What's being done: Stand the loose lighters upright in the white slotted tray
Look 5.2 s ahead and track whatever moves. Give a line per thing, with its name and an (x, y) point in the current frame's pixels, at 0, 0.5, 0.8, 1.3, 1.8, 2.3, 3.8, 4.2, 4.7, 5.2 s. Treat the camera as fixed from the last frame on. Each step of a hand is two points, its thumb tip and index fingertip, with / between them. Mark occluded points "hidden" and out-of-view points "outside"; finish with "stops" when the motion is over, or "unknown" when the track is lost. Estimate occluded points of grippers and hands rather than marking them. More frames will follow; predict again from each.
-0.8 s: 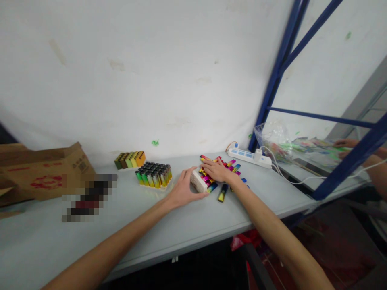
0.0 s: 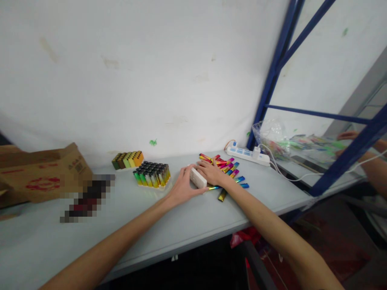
white slotted tray: (198, 178) (186, 186) (196, 181) (175, 199) (186, 204) (183, 204) stops
white slotted tray: (153, 186) (153, 186) (153, 186) (153, 186) (153, 186) (153, 186) (180, 178) (188, 165) (201, 162) (212, 163)
bunch of green and gold lighters: (152, 174) (152, 174) (152, 174) (152, 174) (152, 174) (152, 174) (179, 168) (196, 162) (208, 159) (220, 163)
left hand: (207, 189)/(197, 165) (196, 196)/(187, 176) (204, 191)/(196, 170) (184, 210)/(176, 191) (175, 223)/(179, 203) (152, 189)/(144, 158) (174, 175)/(172, 166) (193, 173)/(187, 153) (207, 173)/(200, 145) (219, 175)/(213, 151)
right hand: (199, 173)/(194, 168) (194, 171)/(191, 168) (196, 185)/(188, 171) (194, 171)/(192, 168) (197, 182)/(196, 173) (216, 184)/(213, 177) (164, 162)/(172, 157) (189, 148)/(193, 151) (205, 145)/(204, 151) (217, 149)/(215, 155)

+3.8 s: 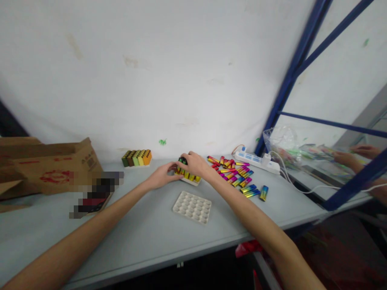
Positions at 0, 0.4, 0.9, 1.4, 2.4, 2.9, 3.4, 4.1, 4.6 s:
white slotted tray: (189, 180) (198, 168) (211, 164) (223, 167) (223, 169) (222, 170) (221, 170) (222, 170) (225, 172)
bunch of green and gold lighters: (189, 169) (206, 165) (218, 162) (230, 167) (231, 174) (231, 175) (232, 174) (232, 178) (235, 180)
left hand: (183, 177)/(181, 167) (203, 176)/(196, 155) (217, 176)/(211, 148) (230, 179)/(222, 155) (229, 182)/(222, 156) (229, 181)/(221, 157) (229, 182)/(222, 158) (229, 182)/(222, 158) (232, 184)/(225, 160)
right hand: (175, 163)/(181, 158) (199, 150)/(202, 153) (215, 148)/(213, 154) (226, 153)/(224, 159) (226, 156)/(226, 160) (226, 157)/(227, 163) stops

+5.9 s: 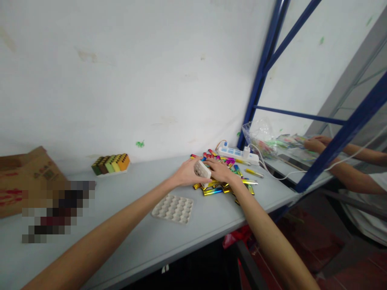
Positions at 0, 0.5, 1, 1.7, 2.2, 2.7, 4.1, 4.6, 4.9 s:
white slotted tray: (202, 170) (197, 170) (199, 170) (194, 171) (193, 169) (163, 174) (159, 182) stops
left hand: (210, 181)/(204, 158) (205, 181)/(201, 158) (207, 182)/(203, 158) (199, 182)/(198, 159) (200, 181)/(196, 157) (172, 181)/(161, 169) (150, 193)/(156, 184) (152, 194)/(153, 179) (151, 192)/(153, 183)
right hand: (205, 169)/(201, 163) (205, 167)/(202, 165) (201, 171)/(196, 166) (201, 171)/(196, 168) (197, 174)/(191, 171) (198, 168)/(195, 167) (194, 156)/(194, 156) (195, 160)/(197, 163) (198, 157)/(197, 158)

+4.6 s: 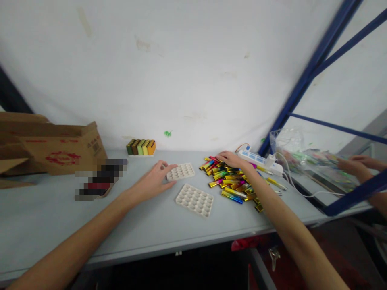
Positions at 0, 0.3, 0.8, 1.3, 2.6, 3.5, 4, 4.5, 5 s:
white slotted tray: (195, 200) (195, 200) (195, 200) (195, 200) (187, 186) (187, 186) (186, 187) (183, 182) (186, 184)
white slotted tray: (180, 172) (180, 171) (186, 172) (185, 173) (184, 171) (177, 170) (171, 168) (182, 164) (185, 178)
blue and gold lighter: hidden hidden hidden hidden (216, 165) (196, 169) (196, 179) (204, 167) (203, 168)
left hand: (176, 181)/(177, 168) (175, 179)/(175, 171) (178, 178)/(178, 168) (182, 214)/(194, 195) (173, 174)/(176, 171) (171, 174)/(165, 173) (168, 175)/(160, 170) (177, 175)/(173, 167) (178, 192)/(175, 181)
right hand: (216, 157)/(217, 161) (218, 155)/(217, 156) (224, 152)/(224, 153) (243, 197)/(239, 193) (213, 168)/(212, 167) (189, 174)/(191, 171) (192, 200)/(190, 181) (194, 168)/(199, 172) (193, 166)/(202, 174)

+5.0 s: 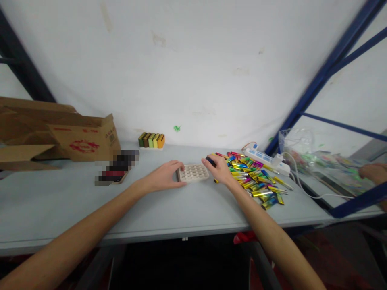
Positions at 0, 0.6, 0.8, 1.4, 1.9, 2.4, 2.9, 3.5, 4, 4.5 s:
blue and gold lighter: (211, 162) (210, 158) (211, 159) (209, 159) (208, 160) (205, 158) (183, 158) (183, 159) (182, 156) (182, 156)
right hand: (202, 159)/(210, 168) (208, 151)/(206, 160) (209, 154)/(209, 162) (207, 157)/(207, 163) (206, 159)/(206, 164) (205, 154)/(198, 156) (184, 158)/(184, 155) (184, 163)/(182, 156) (200, 181)/(196, 162) (201, 180)/(196, 158)

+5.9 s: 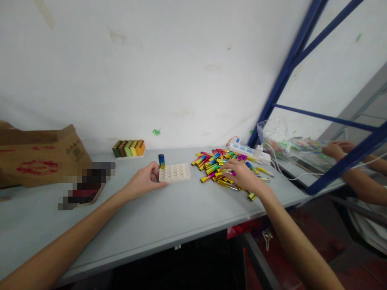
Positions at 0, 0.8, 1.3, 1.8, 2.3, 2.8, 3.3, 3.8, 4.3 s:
blue and gold lighter: hidden hidden hidden hidden hidden (187, 140) (179, 151) (181, 162) (174, 161)
right hand: (224, 173)/(221, 171) (211, 161)/(209, 160) (206, 159)/(202, 158) (204, 158)/(199, 157) (203, 158)/(199, 159) (191, 137)/(190, 139) (176, 150)/(177, 153) (178, 156)/(181, 166) (173, 155)/(169, 158)

